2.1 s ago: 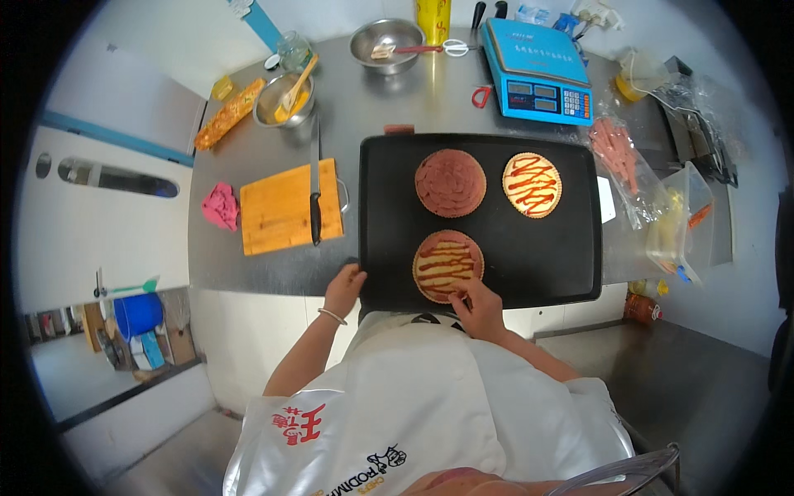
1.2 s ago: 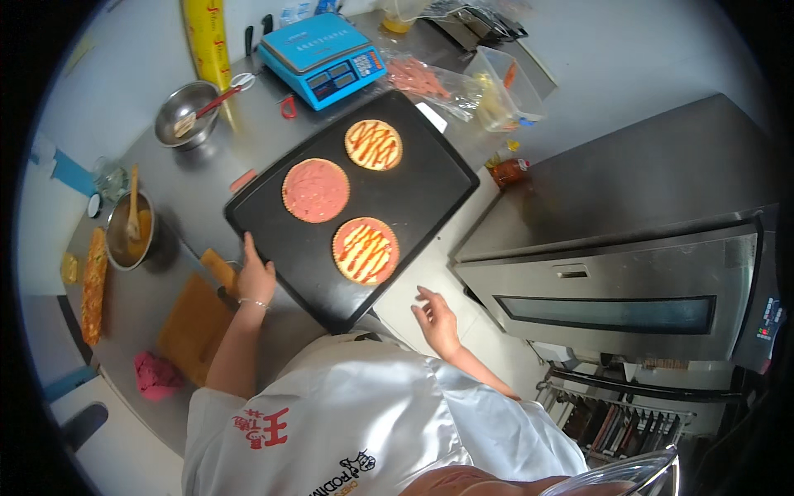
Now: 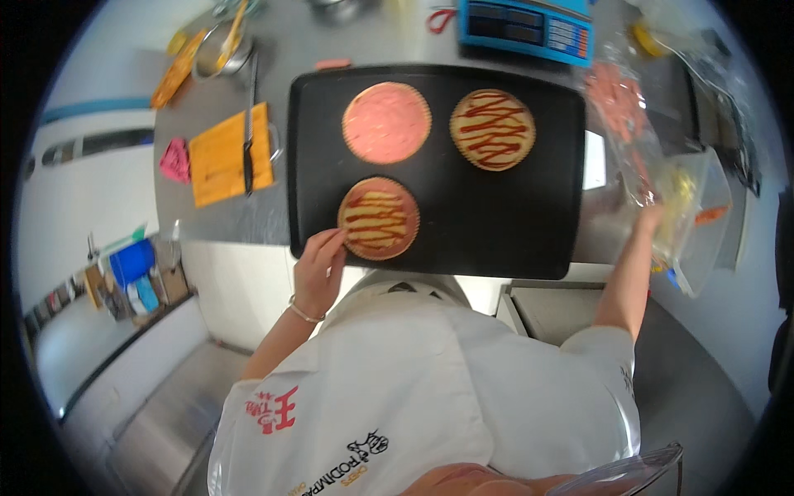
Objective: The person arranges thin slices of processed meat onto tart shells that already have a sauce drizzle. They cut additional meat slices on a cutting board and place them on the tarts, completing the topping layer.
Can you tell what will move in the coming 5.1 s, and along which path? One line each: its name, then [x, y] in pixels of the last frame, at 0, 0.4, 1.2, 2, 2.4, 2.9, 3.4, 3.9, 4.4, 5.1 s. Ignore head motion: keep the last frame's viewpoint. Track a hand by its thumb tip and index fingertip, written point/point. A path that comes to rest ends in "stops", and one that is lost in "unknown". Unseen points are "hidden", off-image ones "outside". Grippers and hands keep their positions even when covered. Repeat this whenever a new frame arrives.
pink sausage: [641, 174] [480, 207] [200, 260] [182, 232] [180, 221] [192, 217] [183, 223] [198, 205] [196, 179] [180, 153]
clear plastic sausage casing: hidden hidden hidden [201, 238] [205, 222] [207, 223] [215, 227] [212, 228] [225, 229] [220, 188]
left hand: [335, 254]/[338, 237] [374, 260]/[375, 237] [195, 272]/[188, 260] [181, 235]/[188, 232] [175, 204]/[192, 212] [186, 187]/[198, 194] [174, 196]/[192, 207] [183, 174]/[199, 175] [175, 154]/[188, 151] [163, 143]/[172, 141]
right hand: [635, 179]/[635, 183] [520, 229]/[522, 223] [212, 266]/[212, 258] [193, 244]/[192, 245] [197, 245]/[197, 246] [202, 246]/[202, 246] [212, 247]/[210, 245] [212, 255]/[211, 255] [225, 266]/[228, 265] [214, 193]/[215, 192]

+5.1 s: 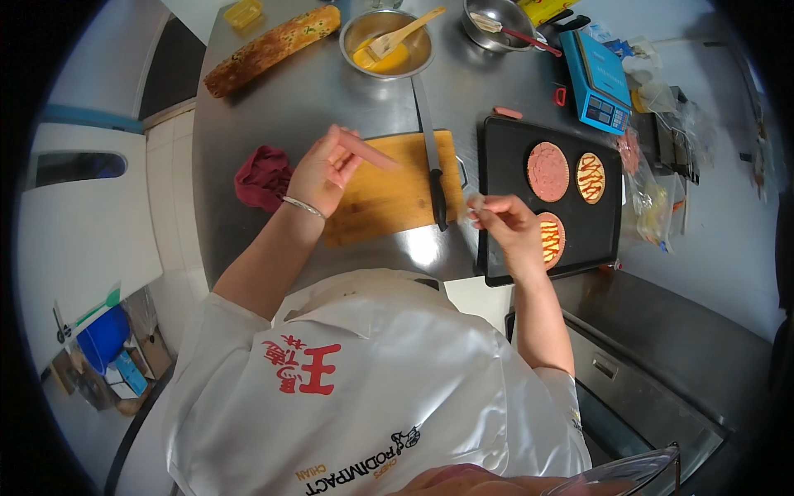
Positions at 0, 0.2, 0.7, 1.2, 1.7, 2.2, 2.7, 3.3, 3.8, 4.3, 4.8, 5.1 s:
long knife with black handle: [431, 149] [431, 149] [431, 149] [431, 149] [431, 149] [431, 149] [433, 153] [431, 216] [433, 217] [423, 222] [421, 223] [414, 216]
pink sausage: [367, 151] [387, 166] [391, 167] [360, 157] [331, 148] [367, 194] [378, 199] [380, 190] [389, 187] [384, 180] stops
clear plastic sausage casing: [473, 207] [427, 194] [430, 189] [435, 162] [421, 162] [452, 110] stops
left hand: [330, 130]/[342, 131] [350, 136]/[364, 142] [354, 140]/[366, 144] [321, 141]/[333, 143] [299, 142]/[307, 140] [339, 178]/[345, 177] [367, 203]/[369, 192] [380, 216]/[397, 209] [386, 197]/[401, 194] [385, 211]/[404, 200] stops
right hand: [485, 212]/[485, 211] [436, 197]/[439, 180] [440, 190]/[436, 184] [440, 167]/[436, 152] [448, 155]/[443, 153] [477, 98]/[481, 91] [432, 202]/[448, 175] [453, 281]/[457, 258] [452, 280]/[456, 254] [460, 280]/[449, 256] [458, 285]/[448, 259] [454, 280]/[441, 252]

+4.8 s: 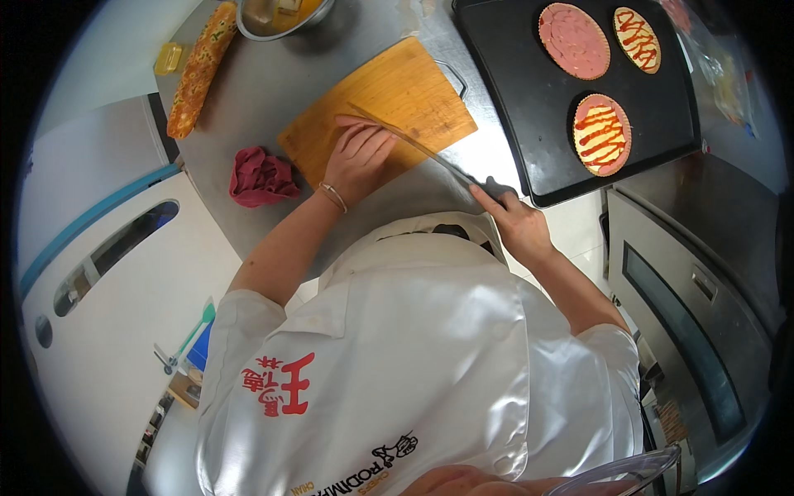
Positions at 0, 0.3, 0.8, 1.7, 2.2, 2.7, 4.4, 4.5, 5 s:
long knife with black handle: [429, 154] [420, 148] [450, 171] [444, 174] [446, 171] [417, 157] [433, 160] [410, 142] [451, 178]
left hand: [379, 155]/[394, 138] [379, 153]/[394, 137] [379, 154]/[394, 138] [381, 151]/[390, 136] [378, 152]/[387, 135] [375, 146]/[386, 134] [373, 140]/[384, 132] stops
right hand: [503, 212]/[475, 187] [497, 206]/[465, 180] [513, 231]/[493, 206] [502, 238]/[485, 210] [498, 234]/[486, 210] [469, 216]/[456, 183] [498, 222]/[478, 195] [481, 203]/[460, 176] [510, 236]/[495, 213]

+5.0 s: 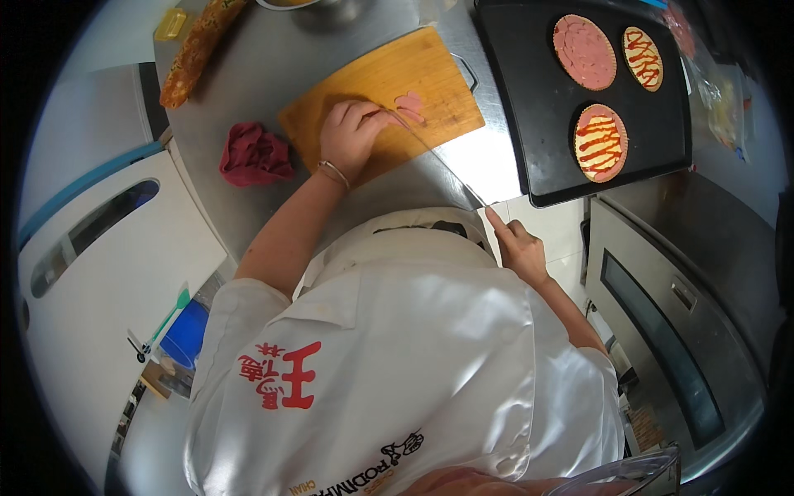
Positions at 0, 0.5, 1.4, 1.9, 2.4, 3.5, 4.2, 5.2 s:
long knife with black handle: [450, 171] [438, 154] [446, 158] [415, 136] [434, 157] [437, 159] [429, 154] [434, 158]
left hand: [378, 124]/[390, 118] [377, 123]/[388, 117] [375, 126]/[387, 118] [368, 125]/[380, 116] [378, 134]/[381, 119] [364, 123]/[374, 114] [360, 124]/[371, 115] [357, 126]/[370, 116]
right hand: [502, 234]/[491, 209] [488, 215]/[477, 190] [495, 224]/[485, 200] [471, 200]/[457, 170] [485, 220]/[473, 193] [485, 219]/[476, 194] [480, 214]/[468, 187] [489, 220]/[478, 196]

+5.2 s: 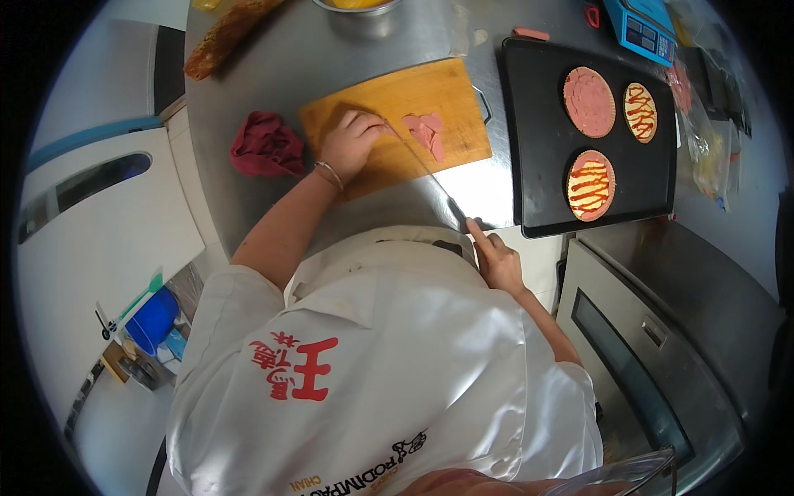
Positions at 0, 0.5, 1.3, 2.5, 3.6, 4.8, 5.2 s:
long knife with black handle: [435, 181] [431, 177] [432, 180] [426, 176] [408, 159] [442, 191] [453, 179]
right hand: [479, 246]/[473, 222] [470, 239]/[464, 212] [470, 241]/[466, 215] [469, 242]/[462, 215] [451, 221]/[444, 190] [481, 254]/[473, 231] [493, 248]/[487, 227]

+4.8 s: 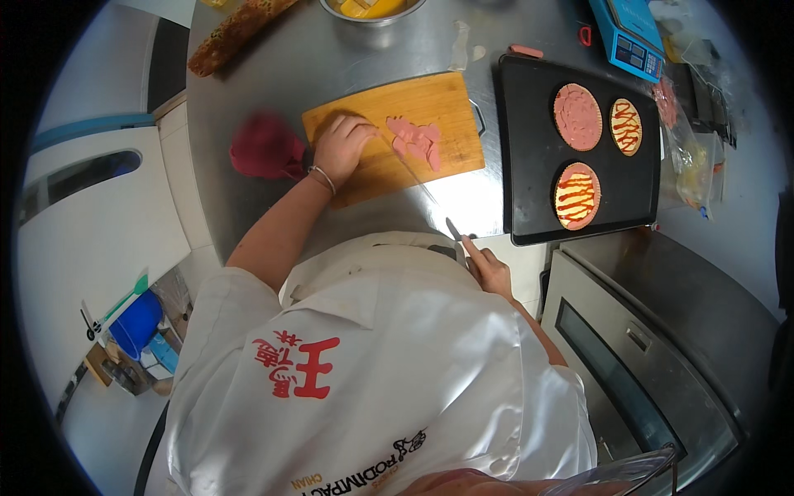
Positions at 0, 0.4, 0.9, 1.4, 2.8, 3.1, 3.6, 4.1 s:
long knife with black handle: [434, 200] [446, 188] [459, 112] [440, 106] stops
pile of pink sausage slices: [417, 140] [417, 140] [415, 141] [405, 136] [360, 144] [377, 154] [410, 202] [495, 221]
left hand: [370, 136]/[372, 132] [379, 135]/[381, 127] [391, 133]/[402, 122] [391, 131]/[396, 121] [355, 124]/[370, 123] [375, 129]/[393, 134] [421, 164]/[438, 170] [499, 197]/[504, 202]
right hand: [471, 261]/[464, 239] [484, 255]/[478, 235] [481, 172]/[486, 138] [410, 152]/[420, 127] [408, 157]/[405, 146] [401, 147]/[402, 139] [436, 210]/[435, 199] [572, 224]/[571, 219]

